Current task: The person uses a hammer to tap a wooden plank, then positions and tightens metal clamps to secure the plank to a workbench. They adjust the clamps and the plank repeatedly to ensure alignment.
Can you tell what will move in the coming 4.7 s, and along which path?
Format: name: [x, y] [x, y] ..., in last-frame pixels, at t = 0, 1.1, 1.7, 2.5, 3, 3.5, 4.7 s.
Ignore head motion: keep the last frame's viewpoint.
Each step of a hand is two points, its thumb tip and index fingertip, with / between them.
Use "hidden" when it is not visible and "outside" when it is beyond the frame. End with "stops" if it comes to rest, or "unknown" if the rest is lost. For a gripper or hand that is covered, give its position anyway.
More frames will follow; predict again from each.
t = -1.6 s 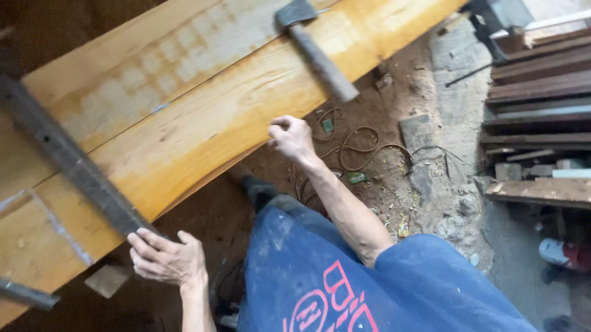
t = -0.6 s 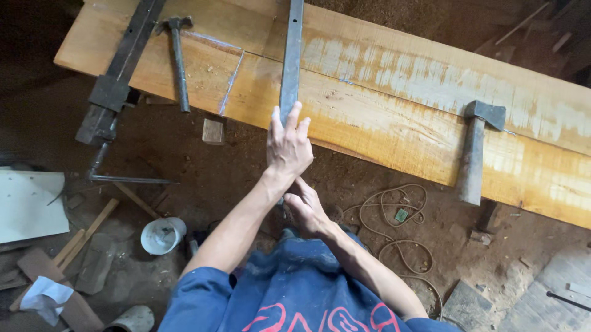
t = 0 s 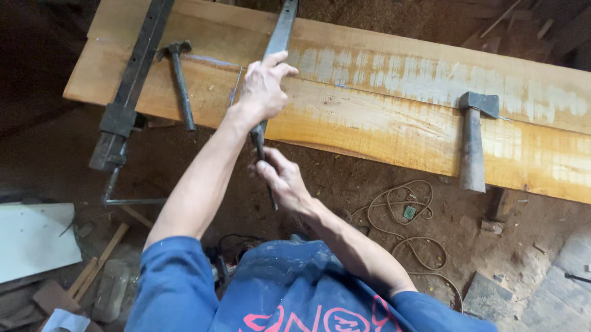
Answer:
dark steel bar clamp with screw handle: [275, 55] [400, 28] stops
left hand: [279, 93]/[293, 74] [446, 208]/[454, 190] outside outside outside outside outside
right hand: [259, 166]/[255, 156] [400, 173]/[403, 167] outside outside outside outside outside

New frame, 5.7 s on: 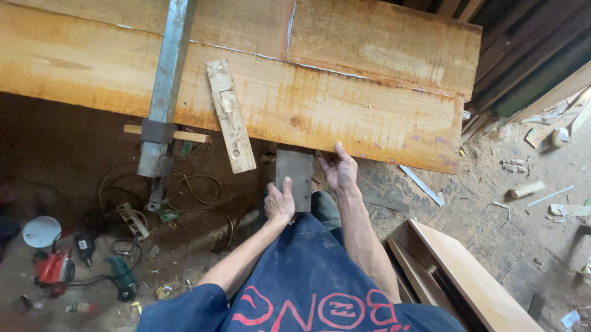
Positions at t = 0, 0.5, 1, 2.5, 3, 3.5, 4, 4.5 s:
pale wooden block with holes: [230, 115] [230, 115] [197, 108] outside outside stops
grey wooden sawhorse: [294, 178] [305, 159] [305, 159] hidden hidden hidden hidden hidden
left hand: [288, 178]/[273, 184] [243, 202]/[239, 202] [141, 219]/[146, 215] outside outside outside outside outside
right hand: [339, 146]/[334, 144] [247, 168]/[262, 149] [182, 162]/[212, 138] outside outside outside outside outside

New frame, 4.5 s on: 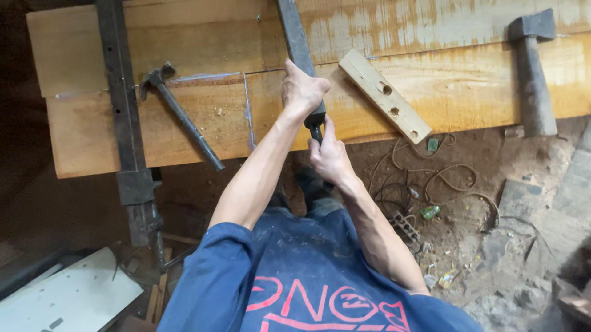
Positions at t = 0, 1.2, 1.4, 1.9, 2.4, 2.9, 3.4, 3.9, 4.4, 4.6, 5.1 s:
dark steel bar clamp with screw handle: [299, 51] [294, 95] [295, 109] [298, 116] [301, 131] [305, 143] [308, 118] [311, 106] [309, 141] [299, 145] [297, 128]
pale wooden block with holes: [385, 96] [385, 96] [385, 96] [385, 96] [396, 106] [389, 165] [372, 158] [364, 159] [364, 182] [378, 181] [386, 163]
left hand: [323, 85]/[286, 61] [319, 142]/[284, 115] [321, 164]/[286, 133] [318, 164]/[287, 135] [319, 171]/[295, 151] [322, 159]/[306, 149] [332, 157]/[305, 139] [331, 158]/[304, 136] [325, 161]/[305, 149] [314, 163]/[297, 157] [326, 166]/[299, 157]
right hand: [312, 140]/[326, 112] [311, 194]/[320, 165] [307, 203]/[319, 178] [305, 197]/[315, 176] [392, 125]/[418, 101] [373, 188]/[396, 167] [360, 163]/[372, 154] [358, 170]/[371, 161] [363, 187]/[366, 165] [365, 179]/[360, 161] [358, 162]/[356, 153]

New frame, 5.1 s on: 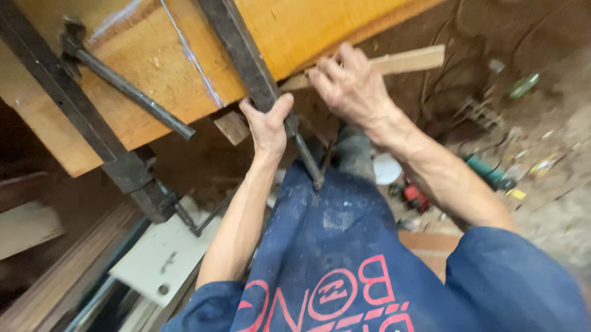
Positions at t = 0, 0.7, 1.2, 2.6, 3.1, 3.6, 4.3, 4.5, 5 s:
dark steel bar clamp with screw handle: [242, 51] outside outside [243, 54] [248, 60] [260, 31] outside outside outside
pale wooden block with holes: [369, 68] outside outside hidden hidden [342, 29] stops
left hand: [286, 99]/[255, 94] [285, 83]/[257, 78] [281, 69]/[232, 48] [272, 86]/[238, 68] [277, 100]/[278, 85] [319, 109]/[316, 95] [301, 84]/[286, 81] [304, 84]/[284, 82] [302, 90]/[282, 87]
right hand: [322, 84]/[316, 71] outside [295, 138]/[303, 132] [359, 52]/[371, 33] unknown

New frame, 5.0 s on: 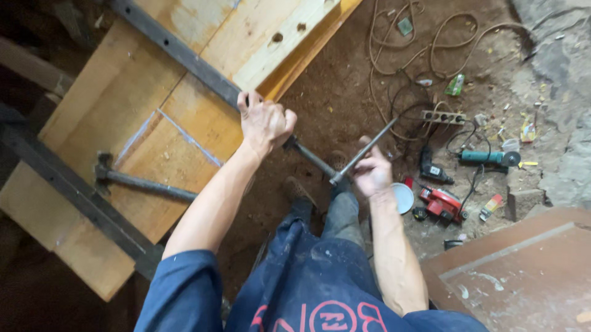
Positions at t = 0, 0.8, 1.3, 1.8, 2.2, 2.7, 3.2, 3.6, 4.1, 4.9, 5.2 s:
dark steel bar clamp with screw handle: [199, 69] [212, 72] [216, 76] [225, 84] [237, 99] [250, 97] [245, 101] [236, 97] [227, 85] [230, 85] [232, 85]
pale wooden block with holes: [286, 39] [286, 39] [286, 39] [281, 58] [328, 64] [351, 70] [339, 73] [330, 78] [322, 76] stops
left hand: [288, 112]/[275, 120] [289, 112]/[272, 126] [295, 111]/[283, 119] [295, 122]/[289, 111] [288, 134]/[284, 119] [293, 137]/[288, 117] [296, 142]/[286, 116] [302, 129]/[287, 111] [291, 125]/[290, 100] [292, 113]/[290, 98] [295, 113]/[292, 99]
right hand: [363, 160]/[361, 139] [343, 168]/[343, 148] [325, 224]/[307, 213] [282, 19]/outside [331, 64]/[376, 56] [330, 95]/[345, 83] [319, 102]/[331, 84] [313, 100]/[319, 85] [313, 89]/[312, 87] [311, 96]/[311, 94] [350, 133]/[339, 139]

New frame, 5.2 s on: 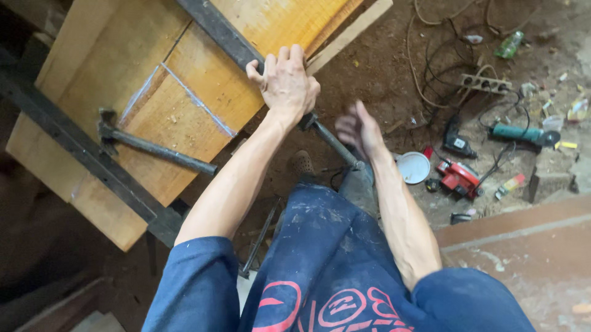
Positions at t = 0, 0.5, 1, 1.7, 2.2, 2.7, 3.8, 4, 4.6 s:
dark steel bar clamp with screw handle: [229, 39] [242, 46] [247, 46] [240, 55] [225, 44] [248, 65] [246, 67] [263, 82] [283, 91]
pale wooden block with holes: [344, 39] [358, 37] [354, 46] [342, 66] [345, 58] [350, 55] [334, 6] [389, 23] [379, 93]
left hand: [302, 79]/[300, 62] [309, 82]/[306, 58] [315, 88]/[310, 65] [312, 96]/[310, 80] [315, 97]/[304, 72] [292, 92]/[252, 77] [292, 100]/[265, 89] [287, 106]/[267, 95] [296, 113]/[276, 110]
right hand: [361, 105]/[346, 109] [321, 225]/[350, 197] [421, 118]/[428, 111] [387, 136]/[398, 130] [327, 70]/[337, 67] [330, 68]/[340, 57] outside [410, 12]/[409, 10] [426, 87]/[421, 69]

